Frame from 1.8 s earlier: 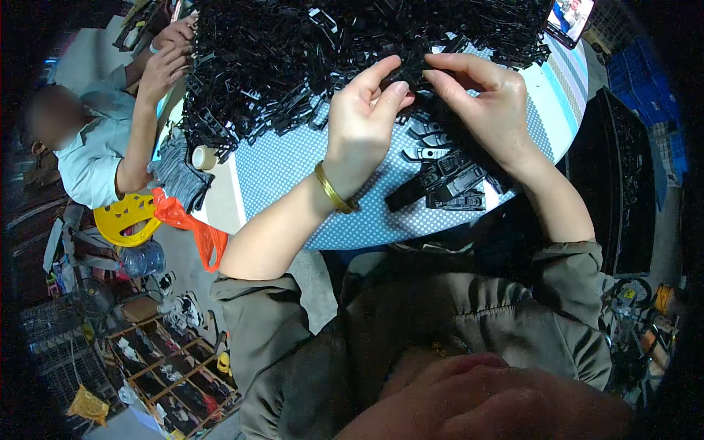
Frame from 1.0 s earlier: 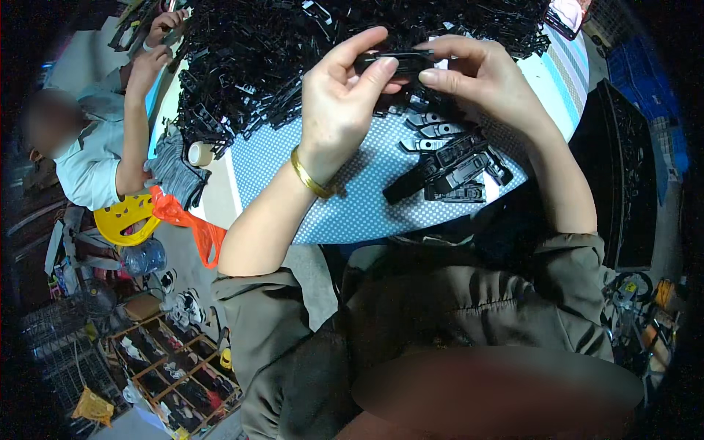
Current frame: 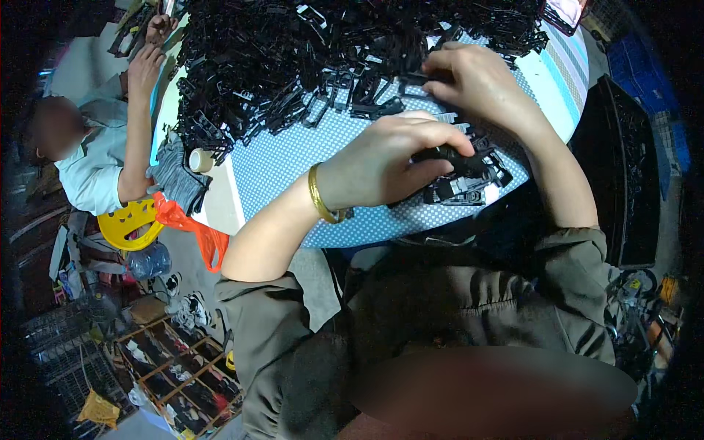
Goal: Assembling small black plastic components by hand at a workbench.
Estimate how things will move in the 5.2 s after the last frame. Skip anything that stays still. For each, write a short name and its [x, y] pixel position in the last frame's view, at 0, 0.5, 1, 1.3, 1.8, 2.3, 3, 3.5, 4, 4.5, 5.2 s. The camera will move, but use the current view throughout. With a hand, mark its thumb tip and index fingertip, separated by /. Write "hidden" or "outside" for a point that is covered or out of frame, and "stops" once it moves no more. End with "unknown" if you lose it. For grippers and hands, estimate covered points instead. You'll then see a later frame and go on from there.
black plastic buckle: hidden hidden hidden hidden [402, 62] [417, 74] [405, 68] [402, 70] [389, 40] [404, 65] [410, 72]
left hand: [447, 169]/[464, 151] [413, 60]/[424, 46] [426, 10]/outside [401, 55]/[399, 36] [401, 77]/[397, 57] [412, 90]/[415, 61] [408, 85]/[400, 51] [398, 77]/[396, 49] [363, 45]/[369, 29] [373, 58]/[383, 45] [401, 72]/[402, 48]
right hand: [433, 87]/[430, 68] [470, 69]/[465, 44] [467, 48]/[463, 31] [462, 43]/[443, 16] [452, 39]/[435, 13] [447, 64]/[433, 25] [433, 74]/[425, 45] [438, 81]/[425, 59] [449, 45]/[438, 29] [445, 71]/[431, 28] [434, 87]/[418, 55]

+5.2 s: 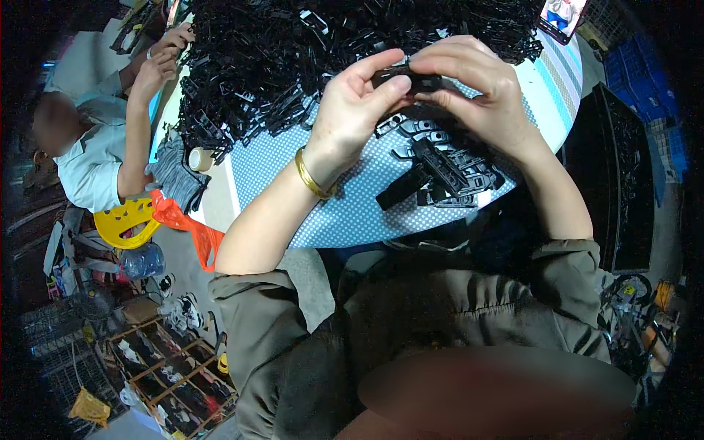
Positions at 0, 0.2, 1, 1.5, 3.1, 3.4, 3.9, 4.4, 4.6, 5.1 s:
black plastic buckle: [407, 79] [401, 72] [432, 121] stops
black plastic buckle frame: hidden hidden hidden hidden hidden hidden hidden [445, 60] [438, 63] [430, 59]
left hand: [399, 79]/[400, 56] [400, 79]/[395, 47] [393, 104]/[390, 81] [413, 51]/[419, 42] [382, 73]/[385, 53] [380, 75]/[389, 58] [387, 73]/[390, 54] [371, 59]/[374, 44] [372, 62]/[375, 49] [377, 68]/[383, 52]
right hand: [430, 94]/[415, 64] [425, 89]/[409, 51] [446, 105]/[445, 94] [451, 47]/[451, 35] [415, 76]/[409, 48] [415, 77]/[410, 50] [408, 87]/[402, 63] [460, 43]/[459, 32] [447, 70]/[441, 50] [431, 60]/[434, 71]

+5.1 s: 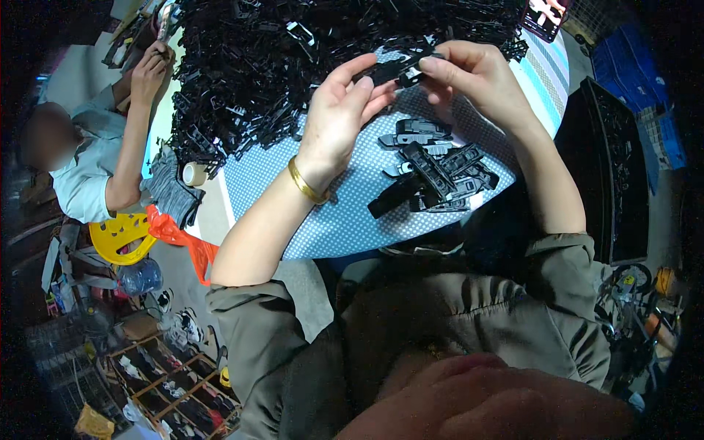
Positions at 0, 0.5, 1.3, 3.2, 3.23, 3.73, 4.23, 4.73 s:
black plastic buckle: [385, 71] [387, 70] [394, 81] [440, 163] stops
black plastic buckle: hidden hidden hidden [370, 65] [368, 65] [357, 65] [362, 60] [343, 50]
left hand: [366, 77]/[372, 61] [370, 81]/[373, 59] [391, 90]/[389, 54] [349, 69]/[354, 56] [351, 69]/[357, 57] [356, 67]/[345, 51] [356, 63]/[360, 43] [320, 52]/[335, 44]
right hand: [420, 66]/[423, 78] [407, 75]/[406, 78] [416, 92]/[410, 78] [385, 60]/[382, 62] [384, 61]/[381, 64] [375, 65]/[369, 68] [382, 67]/[379, 61] [387, 2]/[399, 3]

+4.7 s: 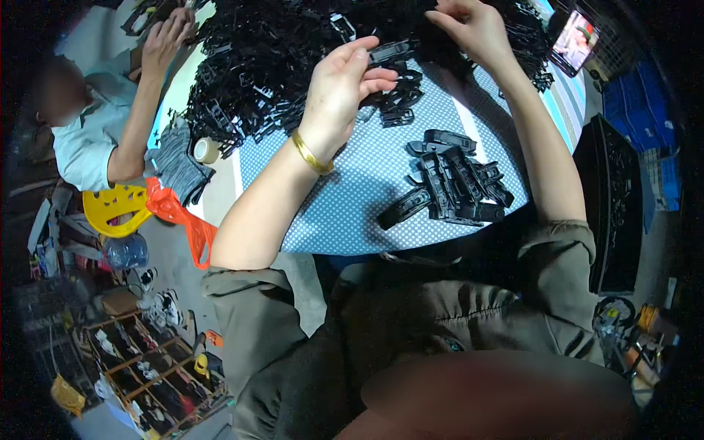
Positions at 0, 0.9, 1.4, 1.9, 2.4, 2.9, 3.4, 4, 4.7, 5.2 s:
black plastic buckle: [389, 52] [397, 61] [396, 55] [411, 132] [419, 200] stops
black plastic buckle: hidden hidden hidden hidden hidden [370, 49] [330, 41] [375, 50] [386, 59] [385, 65]
left hand: [361, 50]/[374, 44] [371, 58]/[380, 51] [394, 61]/[389, 33] [458, 185]/[481, 165] [434, 120]/[438, 107] [364, 53]/[390, 59] [316, 36]/[334, 31] [358, 49]/[363, 44] [360, 54]/[373, 49] [369, 61]/[381, 55]
right hand: [430, 15]/[441, 17] [413, 73]/[400, 46] [416, 63]/[401, 44] [408, 54]/[409, 39] [400, 69]/[413, 60] [389, 56]/[401, 47] [405, 130]/[398, 114] [406, 106]/[409, 92] [410, 66]/[402, 45] [410, 68]/[403, 52]

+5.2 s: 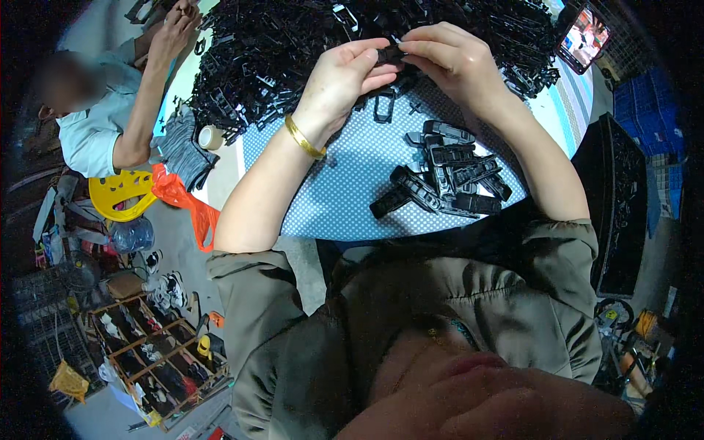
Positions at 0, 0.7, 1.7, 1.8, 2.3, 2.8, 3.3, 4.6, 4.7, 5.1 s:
black plastic buckle: [388, 54] [367, 28] [394, 49] [394, 50] [385, 43] [381, 41] [385, 39] [457, 161] stops
black plastic buckle frame: [384, 107] [384, 107] [412, 41] [411, 42] hidden hidden hidden hidden hidden hidden
left hand: [372, 50]/[385, 44] [341, 27]/[351, 19] [374, 51]/[381, 39] [374, 52]/[381, 39] [378, 47]/[372, 32] [378, 46]/[366, 30] [379, 51]/[371, 27] [427, 97]/[429, 84] [371, 44]/[374, 35] [394, 57]/[395, 41]
right hand: [414, 58]/[406, 42] [398, 99]/[380, 93] [402, 48]/[410, 50] [402, 51]/[412, 55] [399, 53]/[402, 61] [402, 50]/[392, 45] [408, 42]/[398, 43] [407, 73]/[396, 50] [399, 65]/[394, 46] [439, 6]/[430, 7]

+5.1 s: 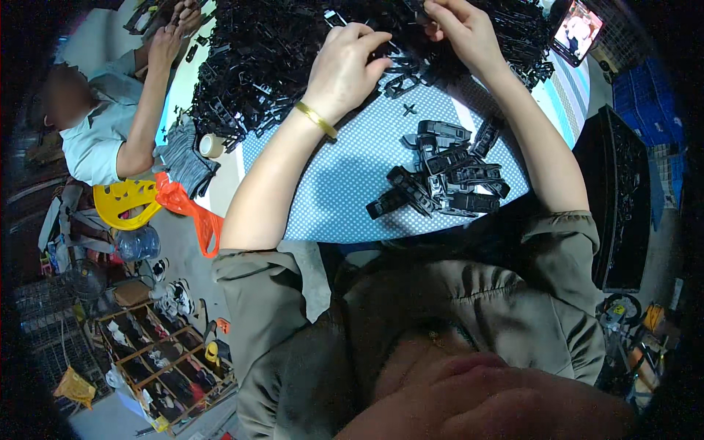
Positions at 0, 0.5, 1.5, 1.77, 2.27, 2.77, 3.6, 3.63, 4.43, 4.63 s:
black plastic buckle: hidden hidden [373, 65] [381, 48] [379, 54] [380, 42] [353, 28] [352, 30] [385, 55] [386, 55]
left hand: [386, 60]/[386, 44] [379, 51]/[385, 49] [366, 40]/[377, 49] [366, 47]/[378, 38] [369, 54]/[379, 41] [365, 40]/[380, 27] [328, 29]/[337, 20] [327, 30]/[338, 21] [377, 54]/[383, 37] [377, 55]/[383, 37]
right hand: [427, 6]/[419, 7] [434, 9]/outside [390, 68]/[381, 49] [398, 54]/[390, 37] [401, 59]/[391, 42] [396, 47]/[391, 24] [402, 93]/[399, 80] [403, 92]/[400, 79] [393, 53]/[402, 49] [399, 49]/[406, 44]

